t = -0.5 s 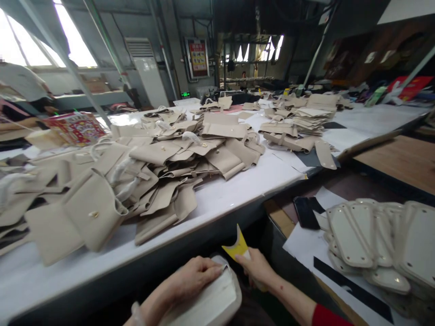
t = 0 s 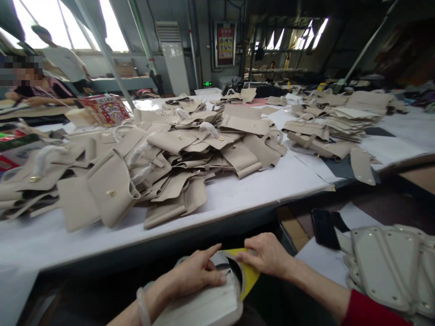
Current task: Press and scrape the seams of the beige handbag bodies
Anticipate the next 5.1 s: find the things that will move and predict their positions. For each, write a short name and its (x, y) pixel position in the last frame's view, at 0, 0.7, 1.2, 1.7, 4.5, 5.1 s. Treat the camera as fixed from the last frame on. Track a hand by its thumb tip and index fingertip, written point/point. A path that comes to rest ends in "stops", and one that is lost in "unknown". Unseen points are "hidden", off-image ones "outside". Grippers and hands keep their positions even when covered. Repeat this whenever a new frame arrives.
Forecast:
yellow scraper with white handle: (247, 266) (245, 272) (245, 272) (243, 283) (132, 293) (137, 302)
beige handbag body: (204, 306) (209, 301) (210, 301) (207, 306) (161, 319) (154, 324)
white bag-shaping form: (207, 304) (212, 300) (213, 300) (212, 306) outside outside
left hand: (225, 282)/(223, 249) (227, 276)/(232, 271) (226, 275)/(232, 270) (227, 275)/(230, 276) (109, 305)/(129, 297) outside
right hand: (237, 256)/(250, 262) (225, 260)/(241, 254) (225, 260)/(240, 256) (226, 258)/(240, 265) outside/(124, 298) (96, 321)/(128, 301)

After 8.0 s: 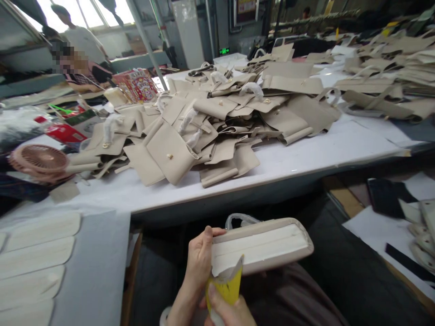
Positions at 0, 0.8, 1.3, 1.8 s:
yellow scraper with white handle: (223, 294) (235, 284) (239, 289) (287, 159)
beige handbag body: (262, 258) (269, 253) (274, 255) (266, 256)
white bag-shaping form: (258, 248) (267, 244) (271, 245) (262, 247)
left hand: (206, 228)/(221, 235) (220, 229)/(217, 244) (223, 221)/(221, 237) (229, 270)/(208, 233)
right hand: (211, 281)/(200, 311) (224, 279)/(215, 312) (234, 276)/outside (291, 167)/(289, 165)

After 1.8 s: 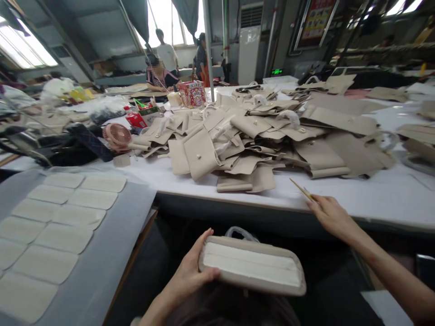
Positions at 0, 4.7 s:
yellow scraper with white handle: (304, 192) (299, 181)
right hand: (305, 201)/(305, 199) (297, 263)/(301, 284)

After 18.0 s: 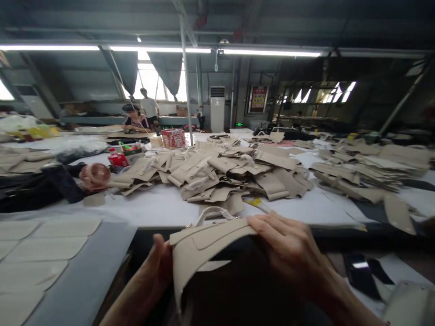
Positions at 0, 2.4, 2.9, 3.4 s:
white bag-shaping form: (214, 266) (230, 279) (232, 281) (227, 277)
beige handbag body: (217, 263) (228, 282) (232, 282) (225, 276)
right hand: (264, 233)/(242, 228) (248, 246)/(240, 256) (262, 253)/(252, 263) (265, 267)/(263, 279)

